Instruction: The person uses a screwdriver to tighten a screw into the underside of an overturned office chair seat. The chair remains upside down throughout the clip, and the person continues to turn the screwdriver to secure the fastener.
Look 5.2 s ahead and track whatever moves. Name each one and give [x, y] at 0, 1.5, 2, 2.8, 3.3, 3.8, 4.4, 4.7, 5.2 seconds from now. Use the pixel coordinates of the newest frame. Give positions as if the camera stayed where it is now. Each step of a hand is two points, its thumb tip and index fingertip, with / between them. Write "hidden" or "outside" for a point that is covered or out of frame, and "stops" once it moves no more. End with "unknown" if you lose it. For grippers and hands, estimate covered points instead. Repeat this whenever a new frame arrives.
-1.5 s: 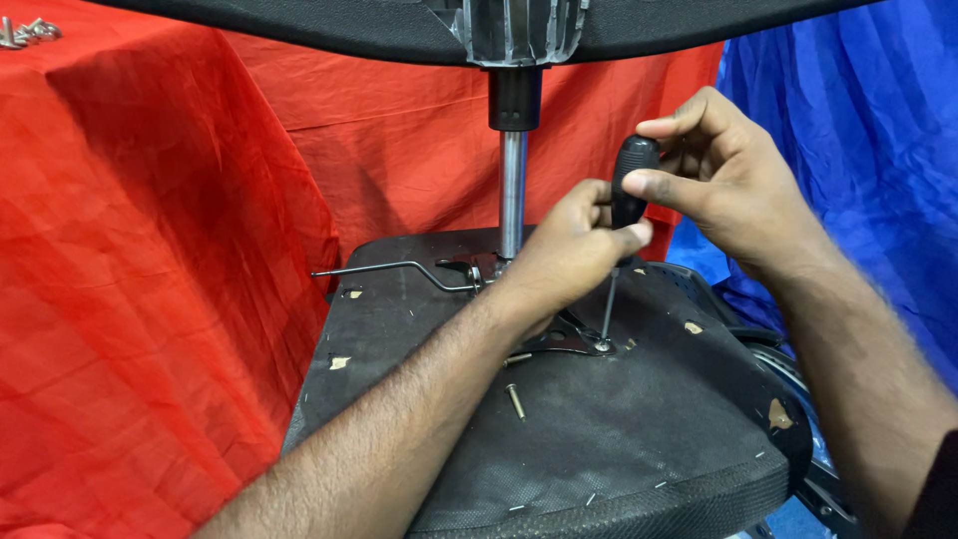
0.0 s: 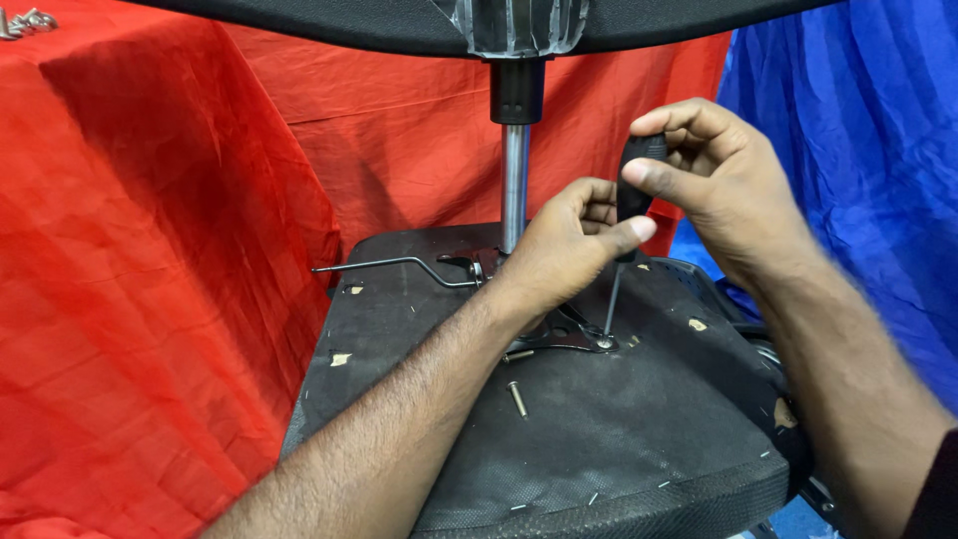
left hand: [645, 225]/[629, 205] [623, 215]/[620, 194] [633, 219]/[621, 203] [617, 225]/[629, 210] [626, 228]/[622, 211] [637, 235]/[626, 224] [641, 249]/[626, 228] [627, 242]/[644, 232] [643, 237]/[636, 222]
right hand: [630, 173]/[637, 131] [623, 157]/[618, 123] [624, 169]/[648, 123] [649, 168]/[630, 129] [636, 169]/[630, 131] [627, 168]/[645, 132] [633, 167]/[644, 138] [661, 172]/[647, 134] [661, 176]/[663, 140]

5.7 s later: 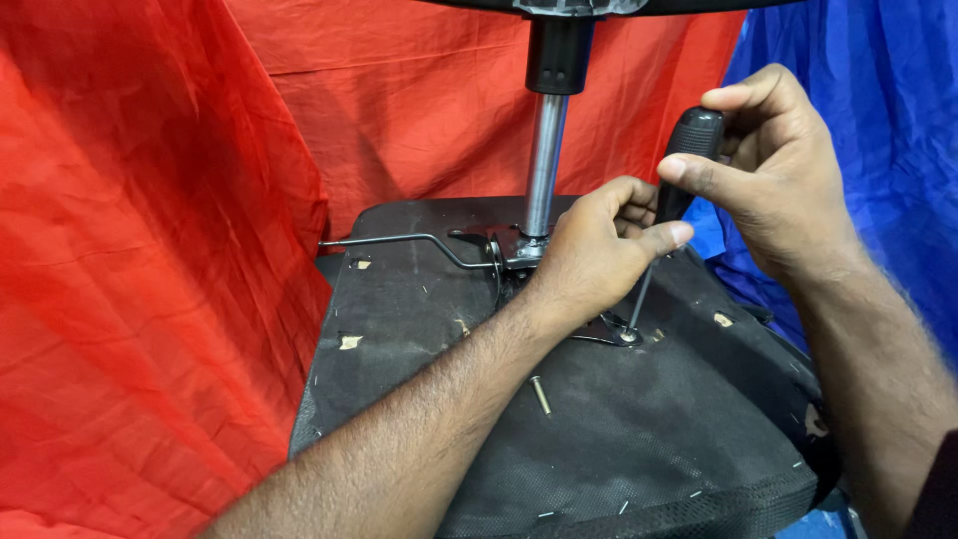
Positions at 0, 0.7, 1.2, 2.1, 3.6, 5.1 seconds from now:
left hand: [687, 234]/[665, 216] [679, 228]/[659, 210] [680, 226]/[660, 213] [665, 219]/[669, 204] [664, 216]/[666, 203] [670, 226]/[655, 197]
right hand: [677, 167]/[714, 109] [683, 168]/[700, 102] [655, 162]/[687, 105] [687, 150]/[676, 92] [685, 142]/[675, 97] [682, 136]/[678, 91]

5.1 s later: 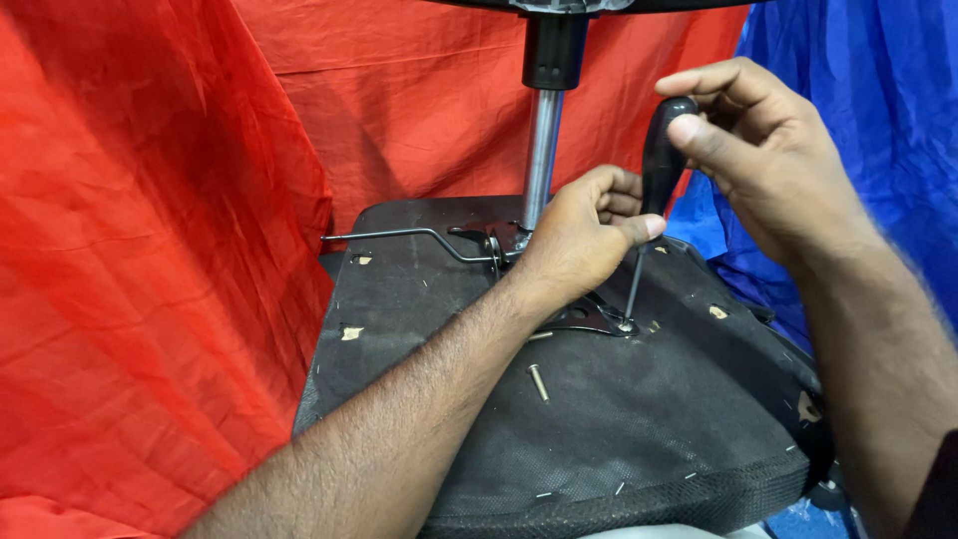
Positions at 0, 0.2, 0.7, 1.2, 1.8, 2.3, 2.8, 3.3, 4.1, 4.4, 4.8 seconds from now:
left hand: [663, 220]/[648, 193] [652, 217]/[645, 196] [652, 210]/[646, 191] [664, 218]/[644, 202] [668, 223]/[647, 206] [651, 213]/[647, 198] [652, 213]/[663, 206] [653, 212]/[641, 201] [640, 209]/[650, 200] [665, 218]/[640, 203] [652, 210]/[663, 199]
right hand: [671, 131]/[668, 88] [686, 137]/[668, 86] [668, 138]/[655, 87] [636, 162]/[650, 99] [652, 156]/[669, 96] [664, 151]/[666, 94] [678, 150]/[662, 92] [672, 150]/[670, 93] [685, 147]/[677, 101] [652, 160]/[673, 105] [684, 139]/[673, 94]

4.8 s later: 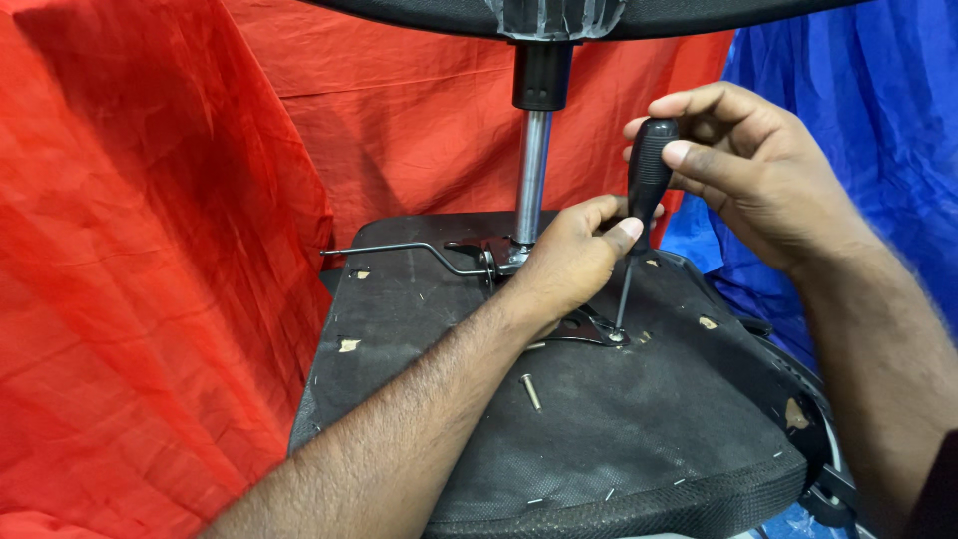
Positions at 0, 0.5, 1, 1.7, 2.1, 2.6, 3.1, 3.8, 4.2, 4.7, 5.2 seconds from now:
left hand: [645, 222]/[656, 212] [647, 226]/[658, 216] [656, 233]/[669, 217] [653, 222]/[654, 210] [652, 233]/[653, 220] [663, 237]/[646, 218] [665, 238]/[644, 219] [661, 242]/[639, 224] [650, 227]/[646, 212] [644, 231]/[659, 217] [643, 228]/[653, 217]
right hand: [674, 155]/[663, 113] [681, 161]/[666, 117] [681, 156]/[682, 121] [653, 155]/[653, 109] [687, 150]/[677, 117] [663, 155]/[683, 110] [659, 159]/[691, 121] [652, 161]/[669, 121] [673, 160]/[661, 115] [677, 161]/[672, 118] [686, 153]/[675, 112]

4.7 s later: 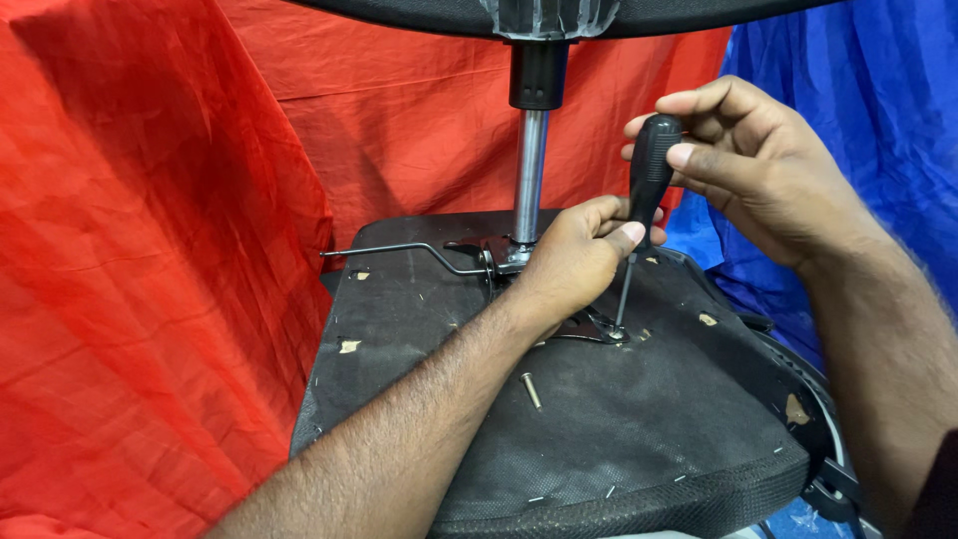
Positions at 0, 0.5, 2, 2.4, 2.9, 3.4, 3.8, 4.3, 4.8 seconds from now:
left hand: [644, 228]/[659, 214] [643, 225]/[653, 214] [665, 183]/[643, 165] [665, 187]/[642, 160] [679, 190]/[648, 153] [683, 197]/[636, 162] [651, 186]/[649, 169] [652, 181]/[647, 171] [664, 193]/[646, 179]
right hand: [676, 157]/[671, 114] [685, 149]/[674, 108] [678, 153]/[660, 109] [689, 141]/[669, 103] [661, 146]/[669, 108] [661, 152]/[663, 113] [683, 147]/[657, 111] [689, 143]/[662, 102] [675, 137]/[667, 108]

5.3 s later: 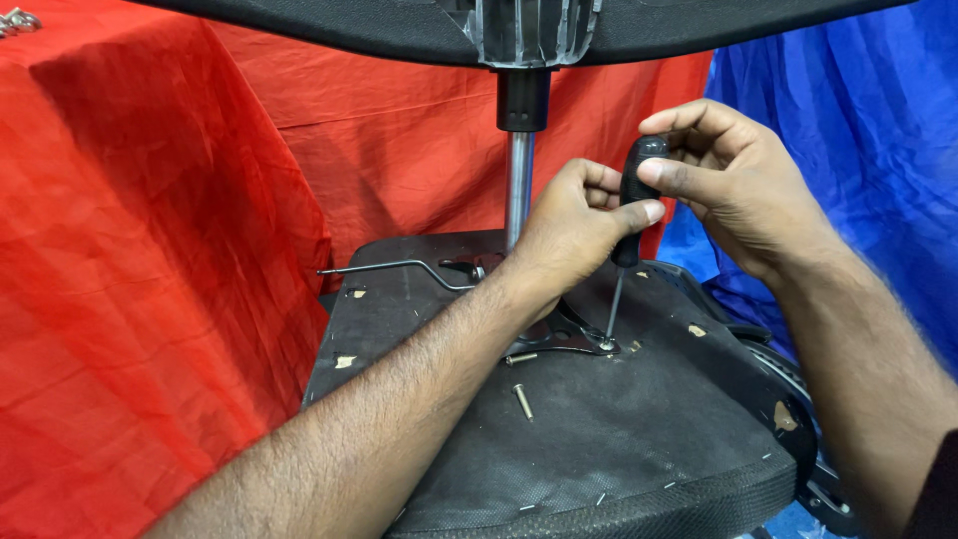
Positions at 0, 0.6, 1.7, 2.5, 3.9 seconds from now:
left hand: [660, 209]/[625, 187] [658, 218]/[618, 195] [659, 212]/[620, 188] [640, 194]/[624, 183] [652, 224]/[625, 203]
right hand: [648, 168]/[645, 129] [639, 172]/[639, 128] [644, 177]/[642, 132] [663, 162]/[643, 119] [625, 181]/[632, 126]

